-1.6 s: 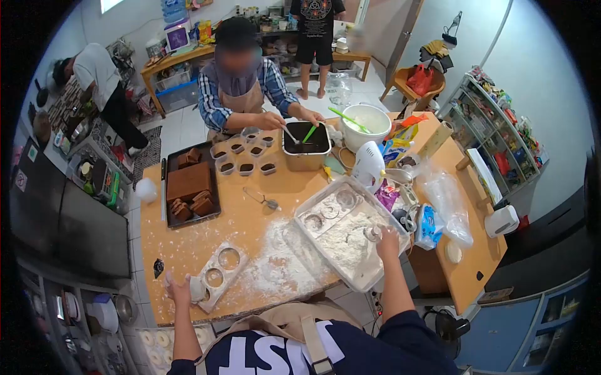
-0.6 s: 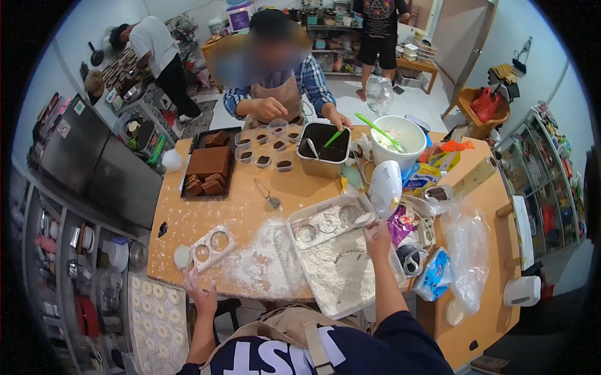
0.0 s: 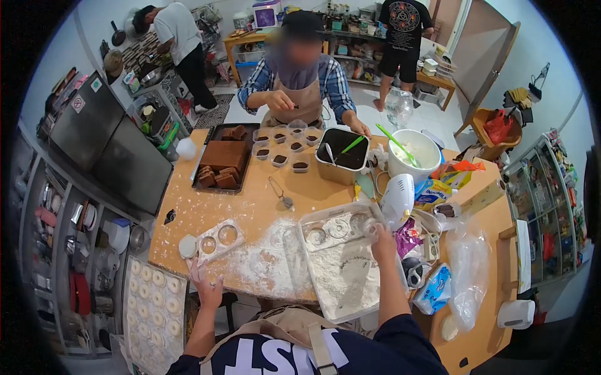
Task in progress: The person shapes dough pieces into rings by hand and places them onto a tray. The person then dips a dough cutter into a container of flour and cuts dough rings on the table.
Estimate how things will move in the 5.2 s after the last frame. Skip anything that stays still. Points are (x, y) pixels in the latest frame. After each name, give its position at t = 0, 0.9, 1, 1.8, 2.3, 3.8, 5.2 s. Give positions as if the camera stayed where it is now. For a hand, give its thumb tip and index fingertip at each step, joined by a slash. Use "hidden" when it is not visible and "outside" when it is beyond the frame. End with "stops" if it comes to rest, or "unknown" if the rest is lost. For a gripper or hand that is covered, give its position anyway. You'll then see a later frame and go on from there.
metal ring dough cutter: (373, 229) (332, 245) (325, 246) (330, 271) (362, 270) (362, 272) (369, 271)
left hand: (220, 279)/(206, 262) (271, 288)/(261, 253) (277, 288)/(269, 251) (331, 283)/(339, 260) (359, 283)/(363, 266) (366, 277)/(365, 260) (343, 269)/(342, 258)
right hand: (376, 236)/(376, 227) (338, 251)/(336, 239) (331, 250)/(328, 239) (338, 269)/(334, 258) (365, 279)/(366, 269) (364, 276)/(364, 267) (369, 277)/(374, 269)

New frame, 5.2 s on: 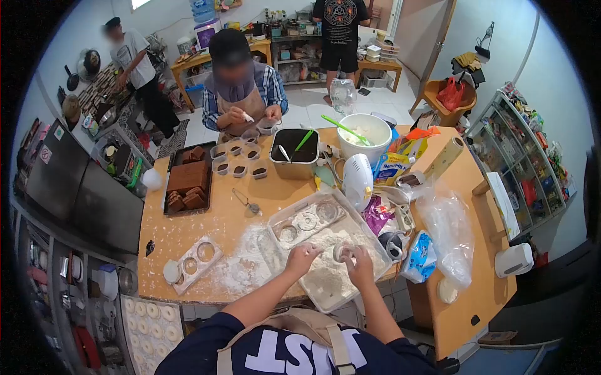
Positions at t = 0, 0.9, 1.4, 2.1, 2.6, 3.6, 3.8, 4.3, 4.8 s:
wooden three-hole mold: (306, 222) (306, 223) (301, 228) (301, 227) (328, 227) (346, 231) (354, 227) (347, 236) (347, 238)
metal ring dough cutter: (344, 252) (205, 252) (188, 266) stops
round wooden ring insert: (306, 221) (306, 221) (302, 228) (302, 228) (298, 227) (308, 231) (304, 230) (300, 232) (305, 231)
left hand: (319, 257)/(316, 247) (215, 258)/(206, 248) (197, 272)/(183, 261) (199, 276)/(175, 261) (256, 253)/(246, 234) (308, 244)/(305, 221) (303, 241)/(299, 219) (301, 244)/(297, 223) (305, 246)/(299, 222)
right hand: (346, 258)/(349, 249) (317, 229)/(325, 221) (316, 213)/(318, 211) (323, 216)/(316, 205) (360, 239)/(360, 235) (360, 261)/(358, 252) (366, 258)/(364, 250) (361, 262)/(362, 254) (359, 270)/(361, 260)

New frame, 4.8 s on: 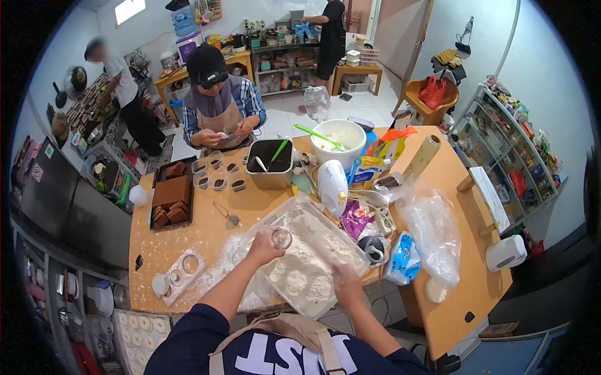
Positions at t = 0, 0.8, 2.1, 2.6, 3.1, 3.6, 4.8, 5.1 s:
clear plastic flour tub: (308, 256) (306, 256) (305, 257) (302, 256) (294, 258) (290, 257) (284, 242) (282, 243)
wooden three-hole mold: (321, 245) (326, 243) (323, 240) (320, 241) (320, 246) (313, 231) (292, 227) (289, 228)
round wooden ring insert: (281, 239) (275, 238) (272, 238) (272, 238) (187, 261) (181, 268) stops
left hand: (282, 254)/(276, 231) (280, 247)/(271, 223) (283, 245)/(265, 213) (283, 248)/(264, 215) (211, 258)/(187, 239) (211, 256)/(196, 245) (242, 252)/(238, 236) (241, 253)/(236, 236)
right hand: (336, 275)/(337, 265) (336, 272)/(340, 261) (328, 270)/(332, 259) (331, 269)/(334, 257) (330, 267)/(335, 254) (331, 261)/(334, 245) (322, 244)/(311, 231) (318, 248)/(311, 234)

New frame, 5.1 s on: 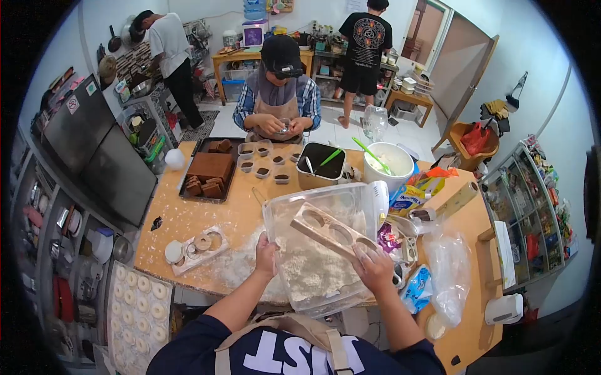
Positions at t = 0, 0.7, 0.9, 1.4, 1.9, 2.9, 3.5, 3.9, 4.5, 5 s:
clear plastic flour tub: (323, 246) (323, 244) (324, 244) (326, 243) (328, 246) (285, 240) (242, 242) (244, 261) (245, 267) (256, 270)
wooden three-hole mold: (336, 233) (339, 234) (338, 233) (330, 234) (327, 223) (284, 241) (250, 245) (242, 260) (244, 254) (255, 232)
left hand: (277, 245)/(276, 227) (277, 238)/(279, 218) (278, 238)/(280, 217) (277, 235)/(279, 213) (280, 228)/(280, 215) (231, 234)/(239, 228) (197, 235)/(206, 230) (202, 234)/(207, 232) (205, 235)/(205, 230) (213, 235)/(216, 229)
right hand: (357, 259)/(356, 245) (356, 267)/(360, 249) (356, 267)/(360, 250) (351, 265)/(349, 249) (353, 245)/(346, 233) (379, 270)/(382, 269) (288, 261)/(287, 242) (263, 273)/(242, 241) (260, 277)/(248, 237) (267, 256)/(264, 217)

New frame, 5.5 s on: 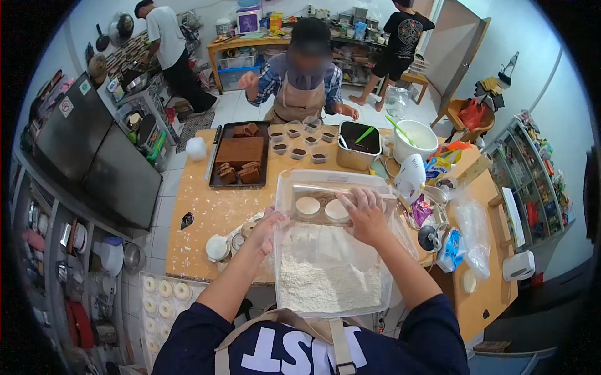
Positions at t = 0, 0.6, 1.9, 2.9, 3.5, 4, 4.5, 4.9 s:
clear plastic flour tub: (334, 243) (319, 244) (228, 232) (243, 233) (369, 242) (383, 240) stops
clear plastic tub lid: (402, 230) (402, 230) (385, 214) (417, 204) (483, 254) (474, 257) (471, 245) (482, 267)
wooden three-hole mold: (335, 207) (313, 209) (202, 213) (223, 218) (366, 228) (376, 229) (380, 229) (375, 222)
left hand: (283, 217)/(281, 210) (261, 221)/(268, 212) (170, 246)/(179, 238) (183, 243)/(193, 231) (338, 229)/(330, 219) (357, 229)/(356, 224) (373, 251)/(375, 230) (374, 241)/(373, 220)
right hand: (350, 224)/(340, 195) (378, 207)/(389, 184) (398, 264)/(396, 261) (417, 256)/(417, 254) (472, 302)/(474, 296) (468, 301)/(469, 295) (471, 290)/(471, 284) (477, 309)/(476, 302)

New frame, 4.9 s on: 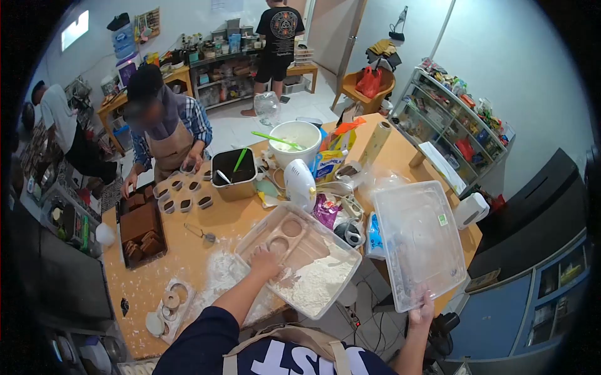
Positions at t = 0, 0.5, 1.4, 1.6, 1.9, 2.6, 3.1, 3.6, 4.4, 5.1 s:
clear plastic tub lid: (419, 244) (408, 225) (364, 198) (364, 200) (359, 200) (347, 208) stops
round white dough press: (155, 323) (155, 323) (155, 323) (155, 323) (155, 323) (158, 321) (154, 326) (161, 333) (171, 329) (174, 318)
left hand: (282, 268)/(273, 247) (277, 261)/(268, 240) (217, 319)/(204, 309) (199, 333)/(185, 324) (178, 342)/(154, 335) (168, 332)/(154, 310) (164, 335)/(145, 318) (171, 345)/(155, 327) (178, 340)/(159, 315) (182, 328)/(166, 309)
right hand: (430, 290)/(427, 281) (423, 267)/(421, 262) (393, 225)/(400, 224) (393, 223)/(404, 224) (384, 214)/(398, 208) (172, 305)/(163, 300) (175, 305)/(164, 299) (176, 302)/(162, 296) (183, 303)/(166, 297) (186, 305)/(168, 294)

